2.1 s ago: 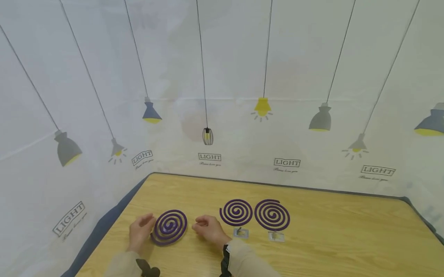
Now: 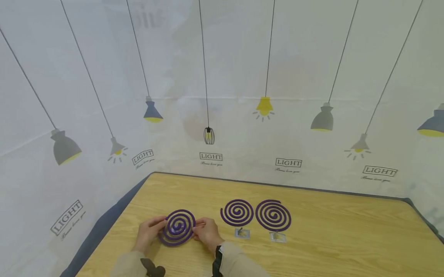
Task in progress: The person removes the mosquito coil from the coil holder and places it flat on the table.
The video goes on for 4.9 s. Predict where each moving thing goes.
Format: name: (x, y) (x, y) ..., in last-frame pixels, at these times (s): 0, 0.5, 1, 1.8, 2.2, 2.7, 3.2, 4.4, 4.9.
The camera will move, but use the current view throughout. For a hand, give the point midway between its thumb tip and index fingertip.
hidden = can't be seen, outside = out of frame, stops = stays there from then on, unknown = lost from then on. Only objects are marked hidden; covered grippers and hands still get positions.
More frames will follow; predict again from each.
purple spiral mosquito coil: (178, 227) (185, 227) (193, 226) (202, 228) (206, 228) stops
small metal coil holder: (177, 229) (185, 228) (192, 228) (202, 229) (206, 229) stops
left hand: (170, 215) (177, 214) (185, 214) (194, 215) (198, 214) stops
right hand: (195, 222) (203, 222) (210, 222) (219, 225) (223, 224) (224, 227) (224, 221) stops

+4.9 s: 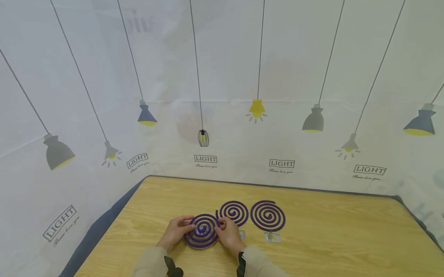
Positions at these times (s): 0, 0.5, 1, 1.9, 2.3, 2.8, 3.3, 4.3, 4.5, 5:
purple spiral mosquito coil: (203, 231) (203, 230) (202, 230) (203, 227) (203, 226) (203, 223) (202, 219) (202, 209) (202, 208) (200, 207)
left hand: (197, 218) (196, 217) (196, 215) (197, 214) (197, 211) (196, 208) (195, 205) (191, 203) (191, 202) (186, 201)
right hand: (217, 221) (217, 222) (217, 221) (218, 219) (219, 217) (219, 214) (219, 211) (217, 203) stops

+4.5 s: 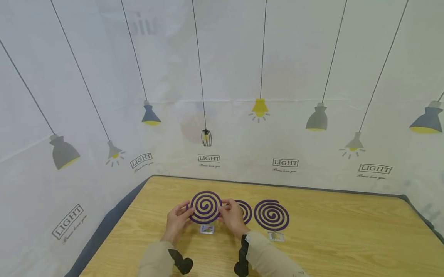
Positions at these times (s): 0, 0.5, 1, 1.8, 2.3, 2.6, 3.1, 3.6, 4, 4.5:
left hand: (195, 201) (190, 200) (191, 201) (191, 204) (190, 205) stops

